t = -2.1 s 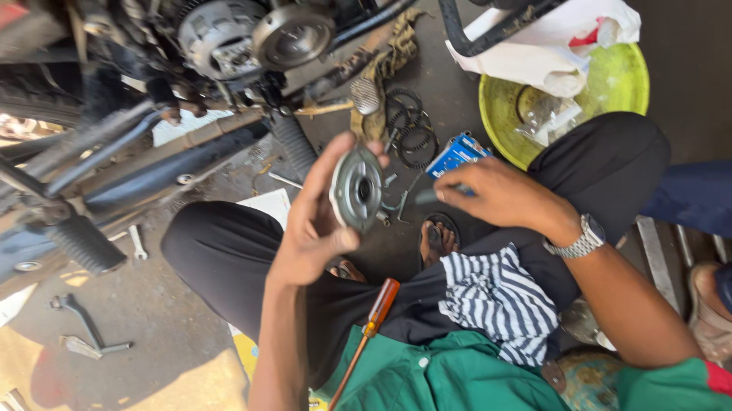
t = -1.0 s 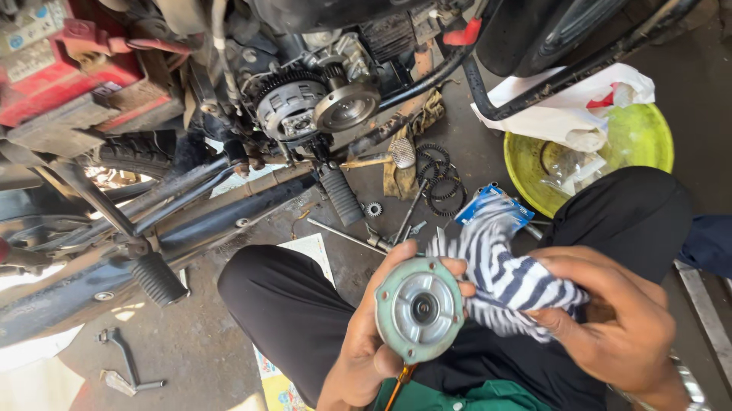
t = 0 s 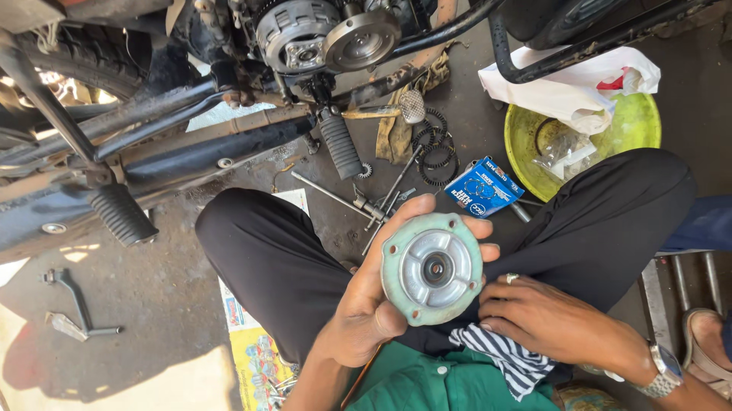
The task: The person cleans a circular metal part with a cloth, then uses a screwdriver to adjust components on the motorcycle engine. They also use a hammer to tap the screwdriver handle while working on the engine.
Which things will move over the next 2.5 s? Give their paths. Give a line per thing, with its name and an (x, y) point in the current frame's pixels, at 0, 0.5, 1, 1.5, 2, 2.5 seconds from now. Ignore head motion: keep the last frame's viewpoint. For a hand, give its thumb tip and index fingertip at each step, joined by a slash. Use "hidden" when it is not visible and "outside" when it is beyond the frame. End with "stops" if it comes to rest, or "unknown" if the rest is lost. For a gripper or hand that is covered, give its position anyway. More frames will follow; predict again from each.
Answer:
round metal cover with green gasket: (433, 269) (428, 264) (397, 207) (397, 239) (409, 220) (382, 89)
left hand: (384, 323)/(428, 194) (396, 313)/(423, 196) (375, 229)/(388, 160) (339, 259)/(402, 181) (403, 225)/(409, 181) (368, 104)/(354, 94)
right hand: (487, 333)/(481, 322) (482, 317)/(472, 304) (404, 244)/(390, 180) (447, 231)/(453, 198) (452, 257)/(468, 230) (407, 95)/(408, 75)

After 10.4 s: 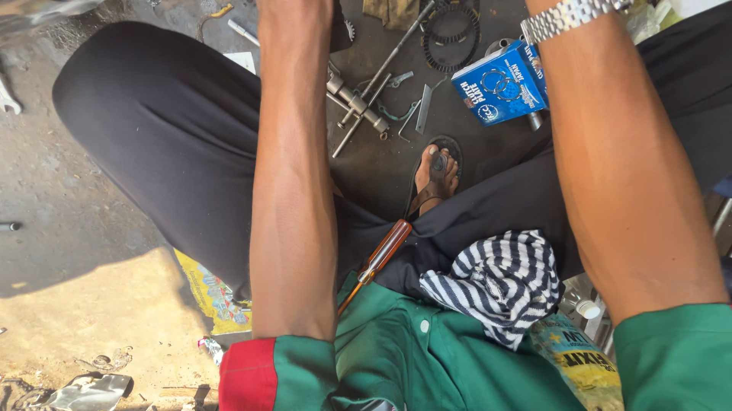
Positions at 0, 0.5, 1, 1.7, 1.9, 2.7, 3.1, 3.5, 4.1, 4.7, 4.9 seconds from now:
long orange screwdriver: (364, 280) (364, 280) (364, 280) (364, 280) (363, 278) (409, 160) (426, 82) (408, 106) (404, 112) (401, 117) (397, 120)

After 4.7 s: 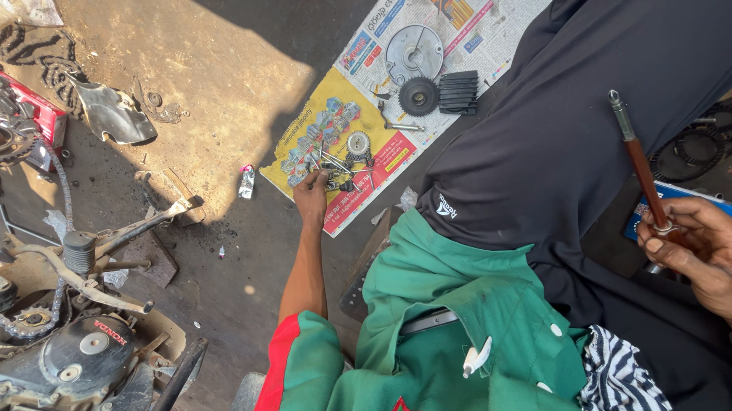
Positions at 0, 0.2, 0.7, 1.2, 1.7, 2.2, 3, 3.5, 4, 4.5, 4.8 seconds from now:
long orange screwdriver: (646, 183) (647, 182) (646, 181) (655, 179) (655, 179) (652, 179) (728, 273) outside outside outside outside
small metal screws: hidden hidden hidden hidden hidden hidden (615, 251) (721, 241) (706, 181) outside outside
left hand: (328, 163)/(325, 162) (329, 163)/(326, 164) (324, 172)/(325, 174) (346, 166)/(347, 167) (358, 173)/(348, 168) (357, 168)/(350, 163) (583, 251)/(595, 237) outside outside outside outside
right hand: (653, 242)/(649, 220) (650, 242)/(647, 219) (647, 242)/(644, 225) (652, 241)/(647, 222) (652, 243)/(646, 223) (648, 245)/(644, 226) (648, 277)/(671, 246) outside outside outside outside

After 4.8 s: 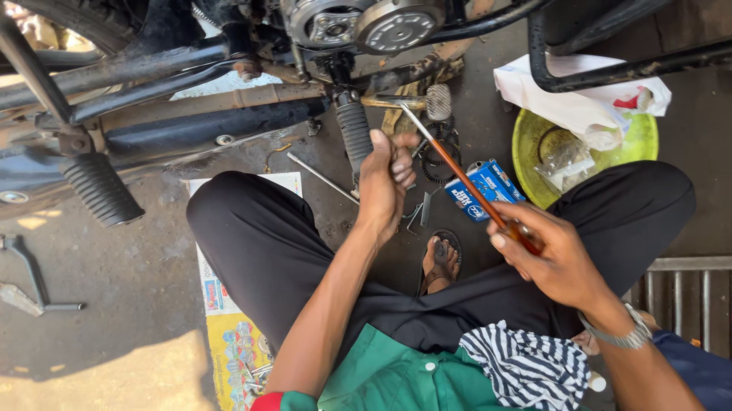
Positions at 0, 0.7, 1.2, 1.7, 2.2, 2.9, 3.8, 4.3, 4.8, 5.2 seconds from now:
long orange screwdriver: (469, 183) (457, 213) (458, 235) (460, 226) (445, 184) (431, 151) (429, 146) (431, 148) (436, 148) (443, 158)
small metal screws: (397, 189) (393, 164) (390, 146) (388, 124) hidden hidden hidden hidden hidden hidden
left hand: (372, 133)/(415, 146) (362, 121)/(424, 140) (376, 117)/(431, 151) (365, 91)/(447, 99) (383, 57)/(413, 67) (391, 37)/(416, 33) (414, 87)/(436, 97) (418, 94)/(431, 106) (421, 93)/(425, 111) (380, 89)/(390, 62)
right hand: (495, 243)/(487, 209) (512, 263)/(484, 240) (507, 274)/(468, 260) (505, 272)/(468, 249) (465, 221)/(444, 197) (439, 193)/(426, 173) (442, 155)/(420, 161) (445, 145)/(419, 156) (442, 143)/(420, 154) (455, 155)/(433, 174)

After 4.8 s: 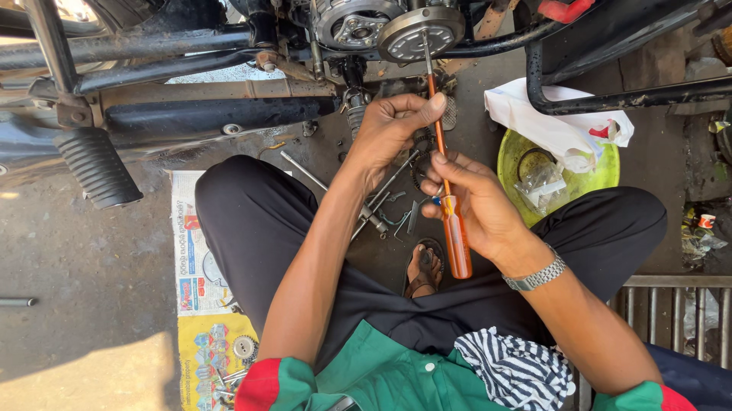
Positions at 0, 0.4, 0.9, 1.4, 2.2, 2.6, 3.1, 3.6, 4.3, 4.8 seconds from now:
long orange screwdriver: (443, 156) (451, 166) (444, 195) (441, 192) (444, 177) (441, 161) stops
left hand: (433, 103)/(433, 121) (391, 96)/(402, 72) (393, 75)/(412, 60) (391, 74)/(413, 56) (414, 70)/(423, 75) (419, 78)/(421, 64) (420, 100)/(439, 91) (425, 99)/(441, 111) (441, 104)/(440, 117) (436, 93)/(436, 110)
right hand: (452, 151)/(428, 160) (463, 164)/(439, 181) (453, 195)/(435, 211) (451, 189)/(432, 205) (451, 174)/(433, 188) (447, 157)/(429, 171) (439, 154)/(426, 162) stops

